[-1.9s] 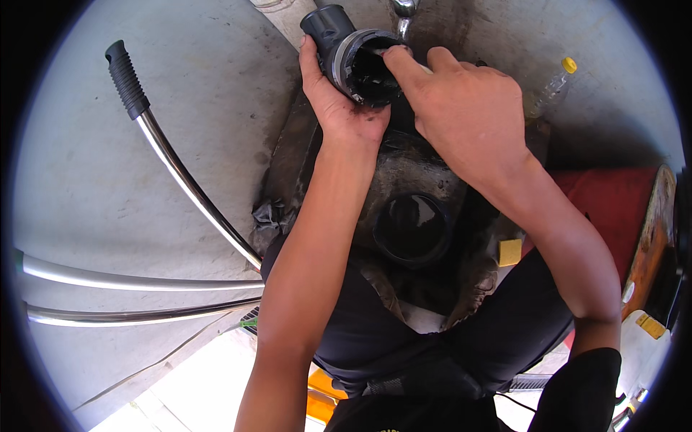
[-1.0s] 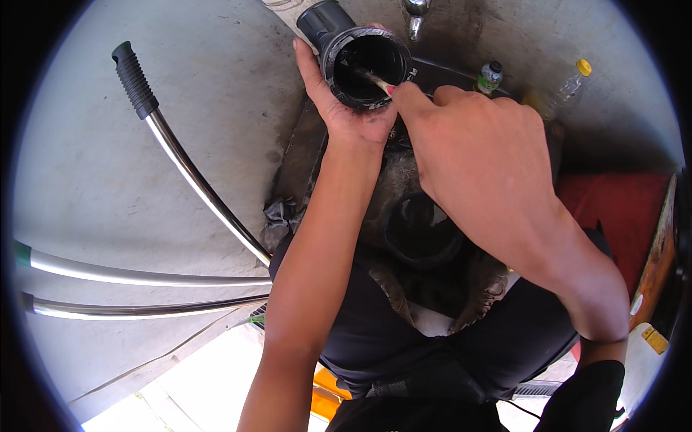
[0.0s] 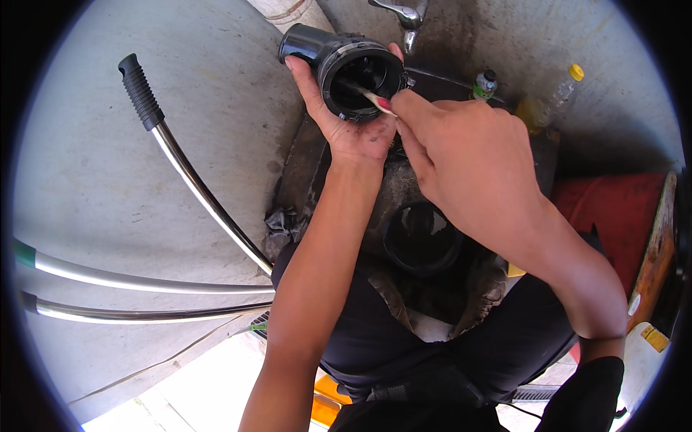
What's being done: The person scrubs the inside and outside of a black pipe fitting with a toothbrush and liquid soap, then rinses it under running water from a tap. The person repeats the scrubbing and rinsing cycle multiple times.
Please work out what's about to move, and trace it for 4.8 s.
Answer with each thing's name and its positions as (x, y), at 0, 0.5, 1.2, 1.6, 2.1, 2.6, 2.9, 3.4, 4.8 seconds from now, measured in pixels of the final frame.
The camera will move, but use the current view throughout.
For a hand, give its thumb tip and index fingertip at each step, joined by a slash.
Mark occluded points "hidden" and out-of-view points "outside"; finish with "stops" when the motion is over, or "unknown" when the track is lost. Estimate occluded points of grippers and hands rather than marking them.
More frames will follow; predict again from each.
black pipe fitting with metal clamp: (346, 71) (337, 76) (329, 73) (331, 73) (329, 82) (354, 84) (400, 96) (416, 90) (410, 100)
pink and white toothbrush: (382, 104) (381, 122) (367, 120) (405, 87) (399, 103) outside outside (482, 44) hidden
left hand: (275, 70)/(352, 42) (281, 67)/(340, 45) (274, 67)/(330, 45) (287, 62)/(334, 47) (288, 74)/(330, 51) (326, 70)/(349, 64) (375, 94)/(391, 81) (393, 85)/(412, 78) (389, 94)/(409, 83)
right hand: (426, 136)/(409, 106) (419, 150)/(418, 140) (410, 166)/(396, 133) (437, 121)/(439, 100) (420, 101)/(419, 90) (414, 26)/(422, 11) (388, 12)/(391, 3) (475, 57)/(472, 62) (418, 83)/(424, 87)

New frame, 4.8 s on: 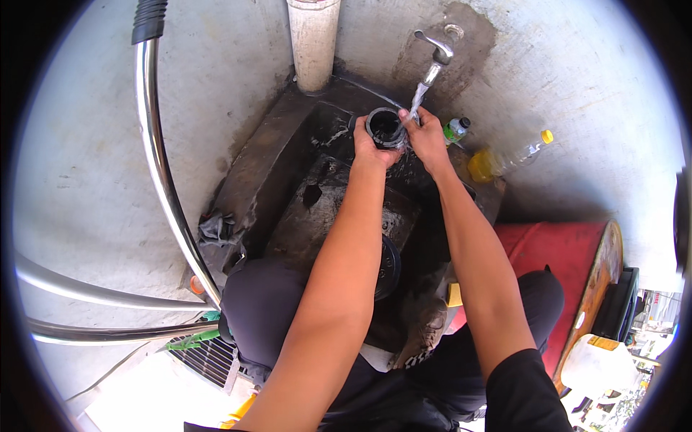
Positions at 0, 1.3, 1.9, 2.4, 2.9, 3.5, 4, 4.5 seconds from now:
black pipe fitting with metal clamp: (385, 127) (402, 131) (394, 127) (400, 129) (400, 134) (394, 134) (400, 136) (392, 138)
pink and white toothbrush: hidden (431, 180) hidden hidden hidden hidden hidden (427, 151)
left hand: (364, 117)/(387, 111) (387, 116)/(403, 117) (382, 104)/(393, 114) (363, 108)/(377, 119) (375, 108)/(397, 113) (369, 107)/(393, 114) (376, 112)/(398, 122) (370, 115)/(395, 120)
right hand: (401, 113)/(402, 119) (403, 129)/(411, 119) (396, 141)/(403, 111) (408, 106)/(413, 113) (415, 118)/(412, 119) (397, 111)/(397, 113) (404, 111)/(409, 116) (407, 112)/(397, 107)

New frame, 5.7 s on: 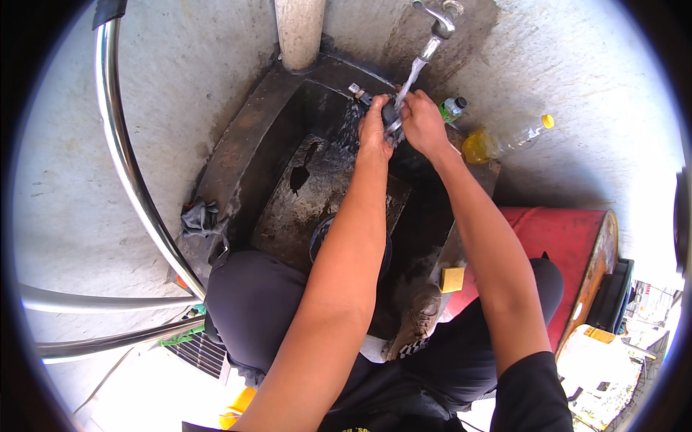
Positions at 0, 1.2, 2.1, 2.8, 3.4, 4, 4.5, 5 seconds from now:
black pipe fitting with metal clamp: (389, 117) (392, 120) (380, 118) (385, 123) (460, 157) (463, 158) (444, 137) (450, 148)
pink and white toothbrush: hidden (474, 56) (438, 145) (439, 129) (510, 162) (525, 173) (526, 175) (541, 178)
soap bottle with green label and black cap: (450, 110) (450, 110) (450, 110) (483, 99) hidden hidden (657, 132) (616, 114)
left hand: (384, 95)/(390, 101) (379, 100)/(387, 104) (362, 99)/(374, 104) (354, 103)/(377, 103) (391, 101)/(450, 101) (426, 102)/(458, 115) (412, 105)/(456, 96) (416, 98)/(459, 104)
right hand: (396, 104)/(398, 98) (451, 42)/(447, 48) (465, 112)/(448, 113) (462, 87)/(444, 92) (542, 80)/(521, 84) (560, 81)/(534, 74) (562, 93)/(535, 75) (571, 93)/(541, 98)

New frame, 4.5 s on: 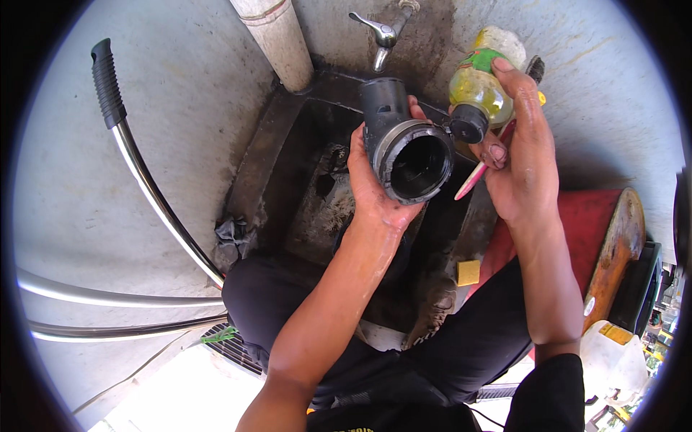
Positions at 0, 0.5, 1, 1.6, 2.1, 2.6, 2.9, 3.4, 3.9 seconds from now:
black pipe fitting with metal clamp: (402, 143) (412, 151) (422, 148) (427, 151) (428, 149) (434, 151) (439, 158) (437, 151) (433, 148)
soap bottle with green label and black cap: (486, 82) (488, 82) (483, 78) (474, 79) (468, 79) (464, 77) (462, 77) (467, 72) (467, 74)
left hand: (366, 120)/(409, 100) (369, 112)/(417, 106) (375, 103)/(420, 103) (387, 105)/(431, 107) (391, 107)/(432, 109) (401, 108)/(437, 107) (406, 110)/(439, 112) (375, 113)/(429, 103) (380, 108)/(439, 110)
right hand: (505, 69)/(478, 57) (502, 68)/(475, 84) (487, 66)/(470, 78) (479, 66)/(462, 80) (470, 72)/(456, 83) (467, 73)/(454, 87) (463, 72)/(452, 88) (464, 75)/(457, 85) (460, 76)/(459, 84)

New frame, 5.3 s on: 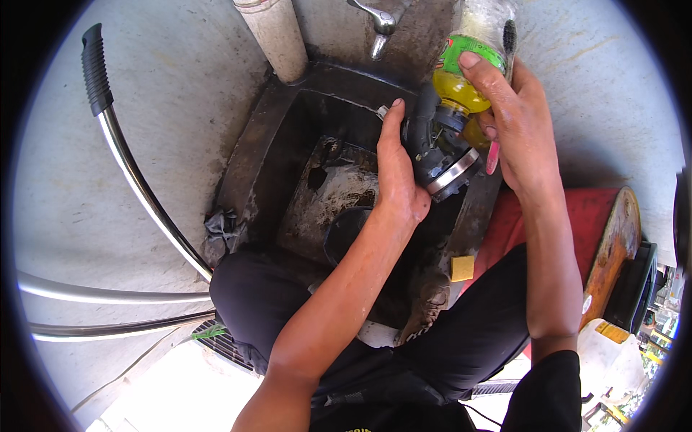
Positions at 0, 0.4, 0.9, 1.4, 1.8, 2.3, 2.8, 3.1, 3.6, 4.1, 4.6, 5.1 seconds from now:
black pipe fitting with metal clamp: (436, 149) (405, 130) (390, 116) (386, 114) (382, 102) (379, 98) (381, 99) (404, 118) (418, 129) (391, 115) (387, 113) (385, 112)
pink and white toothbrush: (494, 153) (481, 160) (532, 97) (535, 106) (533, 125) (546, 139) (563, 149) (559, 110) (516, 120) (536, 117) stops
soap bottle with green label and black cap: (472, 59) (470, 59) (494, 61) (494, 71) (502, 81) (513, 93) (515, 89) (501, 70) (502, 58) (495, 77) stops
left hand: (394, 102)/(443, 108) (373, 109)/(401, 98) (347, 95)/(401, 79) (345, 92)/(393, 72) (336, 80)/(389, 62) (326, 75)/(377, 55) (325, 81)/(379, 56) (366, 84)/(409, 79) (375, 82)/(425, 87) (344, 96)/(393, 81) (338, 95)/(387, 78) (335, 95)/(386, 77)
right hand: (465, 58)/(461, 67) (466, 57)/(456, 67) (468, 77)/(481, 88) (471, 82)/(478, 78) (480, 90)/(483, 90) (505, 91)/(502, 85) (502, 112)/(501, 89) (510, 74)/(498, 57) (518, 66)/(501, 44) (482, 85)/(476, 88) (476, 86)/(483, 63) (488, 85)/(480, 72)

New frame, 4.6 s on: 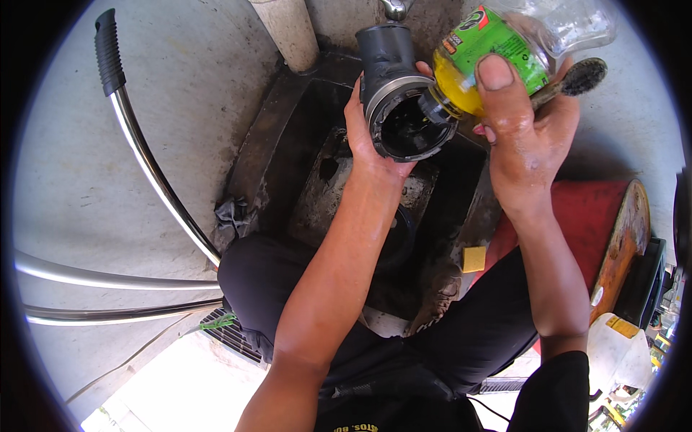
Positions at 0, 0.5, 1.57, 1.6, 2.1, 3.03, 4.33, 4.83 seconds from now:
black pipe fitting with metal clamp: (400, 95) (398, 94) (398, 121) (398, 120) (401, 116) (327, 72) (332, 82) (317, 84)
pink and white toothbrush: (541, 97) (545, 95) (516, 200) (513, 201) (520, 202) (462, 121) (384, 128) (379, 133)
soap bottle with green label and black cap: (506, 54) (509, 53) (505, 168) (503, 170) (503, 164) (516, 156) stops
left hand: (351, 78)/(400, 61) (348, 77)/(399, 60) (358, 90)/(414, 84) (358, 90)/(414, 84) (371, 90)/(412, 71) (278, 65)/(327, 34) (277, 69)/(332, 48) (267, 77)/(321, 43)
right hand: (488, 59)/(493, 42) (498, 58)/(491, 51) (513, 152)/(504, 168) (512, 153)/(503, 169) (519, 157)/(509, 168) (496, 143)/(467, 82) (408, 158)/(406, 139) (412, 161)/(413, 145)

